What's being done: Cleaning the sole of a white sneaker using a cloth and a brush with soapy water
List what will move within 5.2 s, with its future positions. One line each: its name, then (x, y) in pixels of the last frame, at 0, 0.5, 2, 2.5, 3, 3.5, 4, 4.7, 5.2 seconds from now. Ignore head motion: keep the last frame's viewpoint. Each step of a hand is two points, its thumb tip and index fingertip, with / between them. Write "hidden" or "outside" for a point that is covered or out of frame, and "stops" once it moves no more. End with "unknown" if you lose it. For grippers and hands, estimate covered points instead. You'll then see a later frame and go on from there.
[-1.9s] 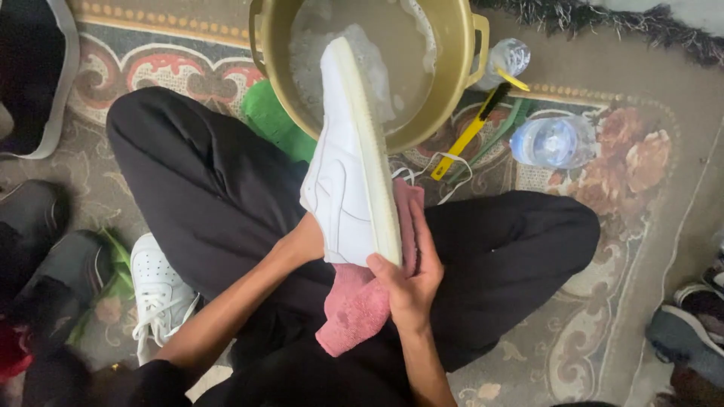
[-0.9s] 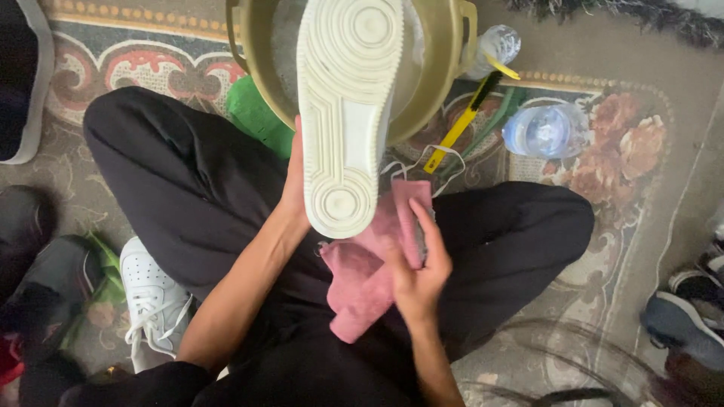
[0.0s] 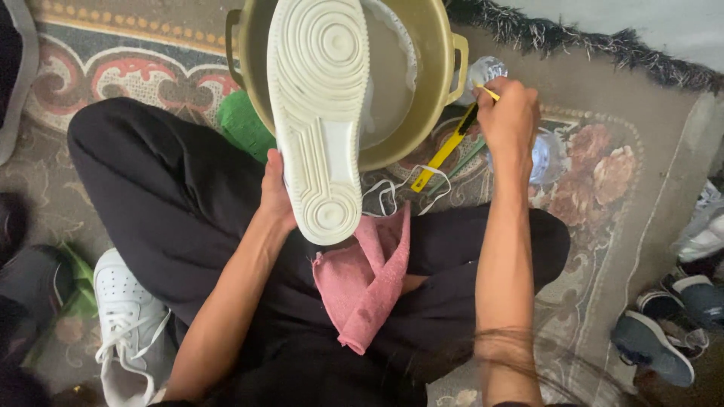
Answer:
white sneaker: (319, 113) (321, 119) (319, 106) (322, 111) (318, 107) (320, 111) (317, 109) (318, 110) (334, 119)
yellow toothbrush: (489, 93) (502, 83) (491, 102) (479, 90) (490, 95) (491, 103) (485, 104) (338, 205) (330, 218)
left hand: (273, 155)/(319, 142) (282, 176)/(319, 163) (276, 150)/(308, 148) (281, 156)/(317, 144) (278, 150)/(311, 145) (280, 152)/(312, 147) (278, 152)/(308, 148) (276, 145)/(319, 141) (292, 154)/(320, 149)
right hand: (484, 96)/(485, 90) (509, 92)/(504, 85) (499, 114)/(485, 117) (490, 98)/(489, 92) (499, 111)/(488, 115) (492, 116)/(477, 118) (494, 112)/(475, 120) (361, 227)/(347, 232) (357, 242)/(352, 221)

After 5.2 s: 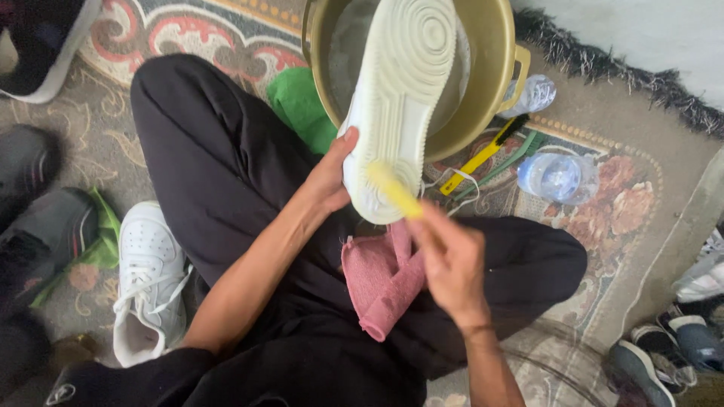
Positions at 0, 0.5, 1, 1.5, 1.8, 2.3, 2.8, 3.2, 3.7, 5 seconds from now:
white sneaker: (398, 104) (402, 113) (405, 120) (409, 118) (414, 104) (434, 73) (421, 69) (417, 71) (425, 84) (419, 84)
yellow toothbrush: (400, 197) (411, 195) (421, 186) (387, 212) (412, 205) (439, 147) (428, 164) (411, 169) (403, 172) (388, 189)
left hand: (353, 131)/(376, 132) (351, 128)/(376, 136) (359, 134)/(374, 139) (366, 137)/(386, 128) (374, 120)/(395, 116) (386, 79)/(412, 79) (381, 78)/(396, 84) (380, 79)/(388, 85) (388, 89)/(392, 92) (384, 90)/(386, 88)
right hand: (414, 226)/(412, 204) (406, 232)/(409, 246) (419, 222)/(414, 244) (404, 237)/(407, 263) (427, 229)/(418, 250) (456, 186)/(458, 143) (439, 191)/(431, 204) (429, 180)/(432, 202) (427, 182)/(429, 194) (405, 200)/(410, 213)

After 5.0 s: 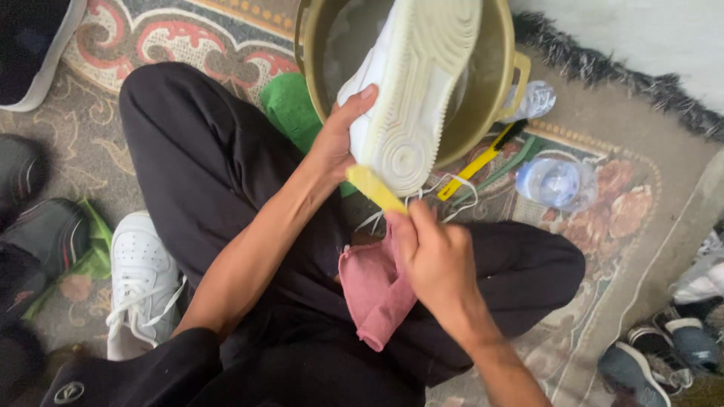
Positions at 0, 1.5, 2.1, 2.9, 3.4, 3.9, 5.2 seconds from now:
white sneaker: (413, 85) (415, 87) (419, 97) (420, 97) (421, 93) (411, 92) (427, 102)
yellow toothbrush: (382, 194) (417, 123) (437, 89) (432, 91) (479, 62) (426, 152) (480, 61)
left hand: (376, 91)/(379, 88) (364, 89)/(388, 97) (369, 106)/(393, 113) (367, 102)/(393, 112) (361, 99)/(385, 103) (346, 101)/(371, 104) (371, 116)/(396, 116)
right hand: (399, 206)/(405, 219) (426, 146)/(441, 172) (450, 125)/(453, 142) (453, 112)/(451, 118) (484, 104)/(474, 122) (445, 166)/(441, 180) (489, 98)/(481, 121)

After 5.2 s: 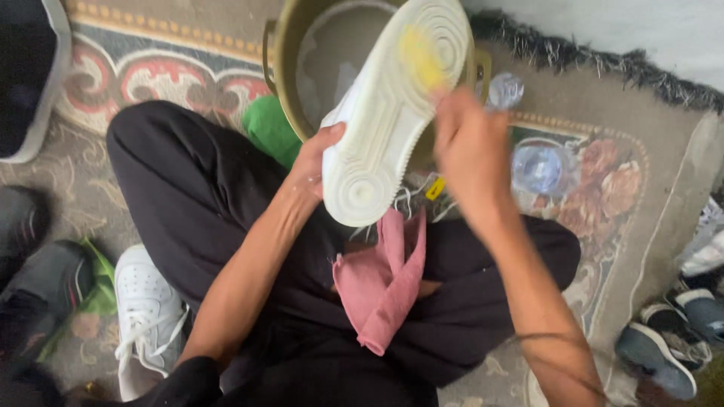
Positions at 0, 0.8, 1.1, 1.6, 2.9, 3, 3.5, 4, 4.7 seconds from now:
white sneaker: (391, 111) (386, 107) (385, 112) (394, 116) (386, 114) (389, 115) (376, 108) (388, 126) (399, 121)
yellow toothbrush: (427, 68) (400, 101) (401, 107) (474, 27) (436, 43) (471, 13) (396, 116) (476, 56) (466, 50)
left hand: (340, 130)/(366, 128) (330, 124)/(353, 124) (327, 127)/(347, 130) (339, 132)/(366, 126) (329, 138)/(353, 130) (332, 141)/(355, 134) (315, 126)/(343, 124) (334, 139)/(362, 133) (338, 134)/(361, 134)
right hand: (440, 100)/(438, 122) (437, 122)/(425, 118) (420, 117)/(429, 146) (474, 58)/(465, 93) (456, 67)/(443, 88) (473, 56)/(457, 79) (427, 140)/(421, 146) (474, 92)/(460, 105) (474, 90)/(450, 118)

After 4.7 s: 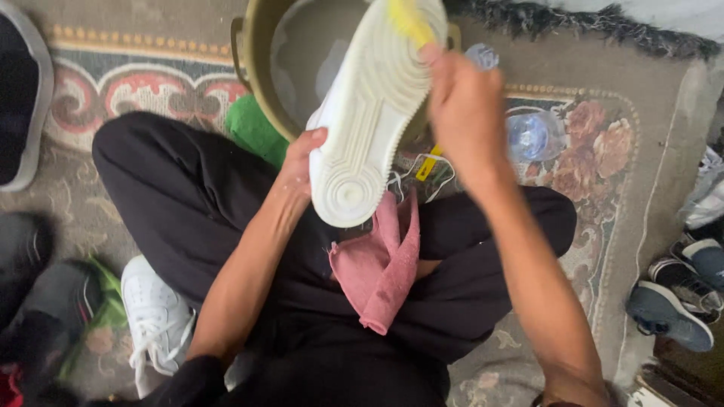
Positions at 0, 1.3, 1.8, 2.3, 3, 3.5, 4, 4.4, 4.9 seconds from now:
white sneaker: (373, 111) (362, 96) (355, 102) (353, 94) (350, 95) (371, 101) (378, 115) (380, 121) (364, 108)
yellow toothbrush: (416, 28) (402, 93) (371, 164) (366, 178) (360, 167) (383, 110) (419, 53) (440, 6) (385, 48)
left hand: (314, 133)/(339, 129) (307, 117)/(332, 115) (308, 119)/(337, 119) (307, 114)/(335, 109) (308, 112)/(338, 110) (320, 126)/(345, 124) (332, 132)/(357, 130) (335, 138)/(361, 134) (316, 133)/(345, 131)
right hand: (429, 67)/(414, 99) (413, 116)/(417, 127) (386, 176)/(393, 187) (377, 193)/(389, 202) (375, 180)/(383, 191) (406, 128)/(399, 139) (424, 85)/(418, 98) (446, 48)/(433, 86) (400, 69)/(400, 105)

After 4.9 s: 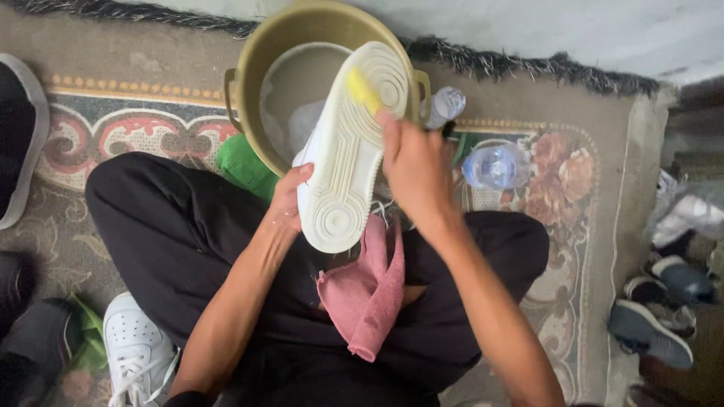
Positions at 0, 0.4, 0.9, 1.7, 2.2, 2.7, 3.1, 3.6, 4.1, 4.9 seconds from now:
white sneaker: (351, 147) (348, 141) (348, 135) (343, 137) (343, 140) (350, 136) (337, 134) (333, 135) (345, 135) (347, 142)
yellow toothbrush: (369, 97) (367, 96) (399, 56) (393, 99) (346, 124) (402, 43) (385, 73) (342, 183) (371, 121) (364, 116)
left hand: (307, 169)/(333, 167) (301, 163)/(328, 159) (300, 164)/(325, 158) (293, 155)/(318, 157) (295, 160)/(314, 162) (305, 166)/(329, 155) (290, 158)/(313, 153) (287, 161)/(313, 156) (299, 158)/(324, 154) (299, 163)/(324, 162)
right hand: (382, 115)/(383, 144) (386, 108)/(386, 144) (402, 93)/(399, 125) (392, 134)/(395, 154) (368, 135)/(378, 157) (412, 63)/(411, 102) (394, 105)/(393, 142) (365, 189)/(370, 198) (386, 144)/(387, 170) (377, 148)/(381, 164)

